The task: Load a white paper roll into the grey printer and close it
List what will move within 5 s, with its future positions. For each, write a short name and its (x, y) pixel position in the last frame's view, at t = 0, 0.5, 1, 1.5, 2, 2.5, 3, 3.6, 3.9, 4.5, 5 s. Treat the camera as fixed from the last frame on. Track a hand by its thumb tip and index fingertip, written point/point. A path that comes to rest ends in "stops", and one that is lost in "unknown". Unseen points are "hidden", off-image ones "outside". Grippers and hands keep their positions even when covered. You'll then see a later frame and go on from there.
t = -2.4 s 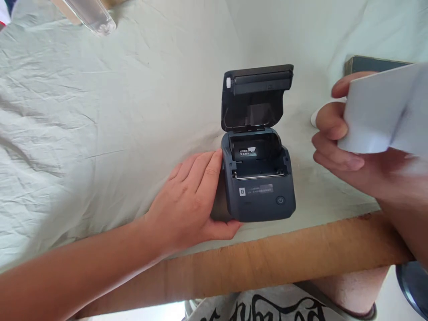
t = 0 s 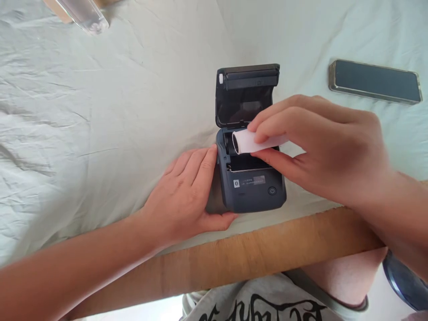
thin white paper roll with wide black core: (257, 140) (247, 137) (244, 156) (248, 164) (253, 168) hidden hidden hidden hidden hidden hidden
left hand: (233, 203)/(225, 149) (233, 202)/(221, 147) (231, 203)/(226, 146) (228, 206)/(247, 175) (229, 207)/(248, 183) (225, 203)/(244, 178) (222, 205)/(241, 170) (226, 201)/(241, 168) (224, 196)/(240, 167) (225, 200)/(227, 147) (228, 198)/(232, 143)
right hand: (259, 137)/(259, 153) (256, 135)/(255, 145) (255, 156)/(266, 174) (254, 197)/(263, 201) (266, 130)/(256, 100) (277, 161)/(294, 170) (263, 175)/(292, 172) (264, 170)/(291, 173) (266, 167)/(292, 171) (264, 169)/(291, 171) (264, 167)/(287, 172)

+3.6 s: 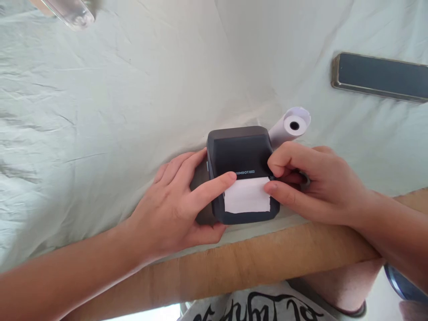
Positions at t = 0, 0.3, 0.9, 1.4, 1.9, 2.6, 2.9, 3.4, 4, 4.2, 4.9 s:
left hand: (218, 209)/(232, 176) (217, 204)/(232, 175) (217, 207)/(217, 154) (220, 207)/(222, 151) (225, 216)/(220, 160) (228, 214)/(228, 166) (230, 216)/(224, 166) (226, 213)/(226, 167) (223, 206)/(220, 167) (221, 209)/(222, 164) (224, 217)/(211, 144)
right hand: (256, 179)/(285, 185) (259, 176)/(286, 182) (257, 178)/(285, 182) (257, 176)/(281, 183) (256, 178)/(283, 180) (256, 179)/(289, 165) (256, 178)/(287, 168) (256, 176)/(288, 165) (255, 177)/(285, 162) (256, 175)/(288, 161) (257, 143)/(261, 147)

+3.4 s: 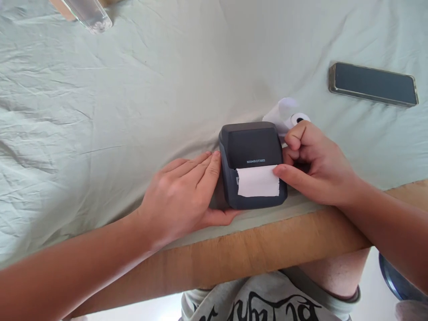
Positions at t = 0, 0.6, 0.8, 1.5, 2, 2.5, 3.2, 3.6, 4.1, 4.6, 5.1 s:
white paper roll with small core: (293, 121) (293, 121) (293, 121) (293, 121) (293, 121) (293, 121) (293, 121) (293, 121) (289, 128) (293, 145) (295, 146)
thin white paper roll with wide black core: hidden hidden hidden (252, 158) (256, 151) (368, 93) (338, 106) (332, 108) stops
left hand: (237, 202)/(238, 158) (234, 195)/(231, 159) (231, 199)/(234, 156) (238, 202)/(221, 140) (235, 194)/(223, 141) (207, 161)/(199, 156) (209, 174)/(190, 193) (228, 198)/(233, 162) (228, 201)/(239, 165) (238, 219)/(238, 177) (238, 220)/(244, 159)
right hand: (265, 167)/(294, 156) (263, 169)/(291, 154) (264, 167)/(294, 153) (267, 136)/(271, 139) (268, 147)/(266, 137) (352, 69)/(338, 118) (304, 123)/(319, 110) (319, 123)/(322, 101) (281, 146)/(279, 119) (280, 153)/(279, 144) (280, 154)/(278, 146)

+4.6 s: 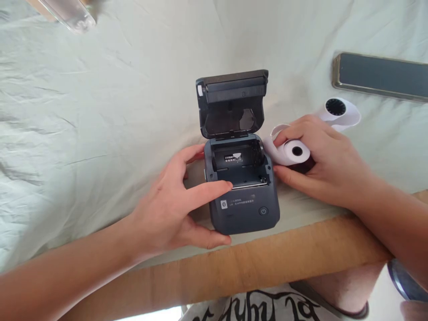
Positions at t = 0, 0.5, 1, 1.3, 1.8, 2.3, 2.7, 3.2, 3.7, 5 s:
white paper roll with small core: (289, 152) (291, 154) (288, 158) (289, 159) (290, 161) (290, 161) (288, 163) (254, 157) (243, 156) (242, 179)
left hand: (229, 232)/(229, 187) (225, 239)/(230, 172) (216, 208)/(222, 169) (216, 207)/(222, 169) (214, 207)/(221, 169) (213, 209)/(222, 169) (215, 209)/(220, 168) (215, 209)/(215, 161) (214, 209)/(215, 162) (230, 217)/(211, 143)
right hand: (275, 160)/(273, 151) (275, 162)/(272, 154) (282, 164)/(274, 159) (277, 166)/(273, 159) (278, 166)/(266, 163) (277, 166)/(263, 159) (277, 169)/(258, 162) (264, 152)/(254, 165) (254, 153)/(246, 163) (257, 156)/(269, 138)

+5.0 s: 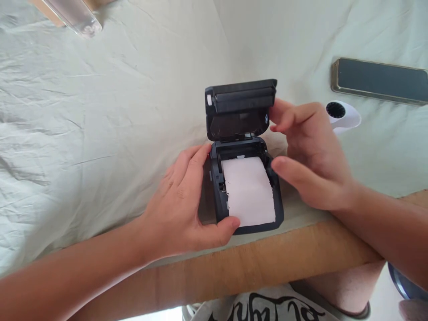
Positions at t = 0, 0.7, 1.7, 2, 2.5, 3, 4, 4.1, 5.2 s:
grey label printer: (246, 181) (247, 184) (246, 185) (246, 177) (245, 172) stops
white paper roll with small core: (246, 178) hidden hidden hidden hidden hidden (247, 163) (247, 157) (249, 161)
left hand: (235, 216)/(215, 144) (231, 221)/(230, 160) (234, 226)/(218, 147) (236, 226)/(219, 142) (229, 216)/(221, 155) (237, 219)/(219, 151) stops
right hand: (261, 156)/(272, 139) (253, 170)/(257, 153) (271, 162)/(246, 142) (268, 154)/(244, 128) (268, 153)/(246, 126) (270, 149)/(248, 120) (257, 146)/(249, 146) (255, 152)/(246, 148) (251, 149)/(251, 158)

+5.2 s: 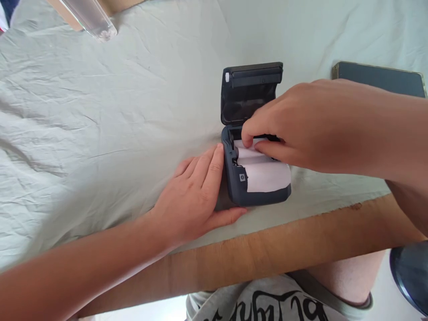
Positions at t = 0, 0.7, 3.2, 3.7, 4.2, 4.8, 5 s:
white paper roll with small core: (256, 154) hidden (404, 94) stops
thin white paper roll with wide black core: (329, 112) (329, 112) (329, 112) (329, 110) (318, 113) (313, 120) (313, 120)

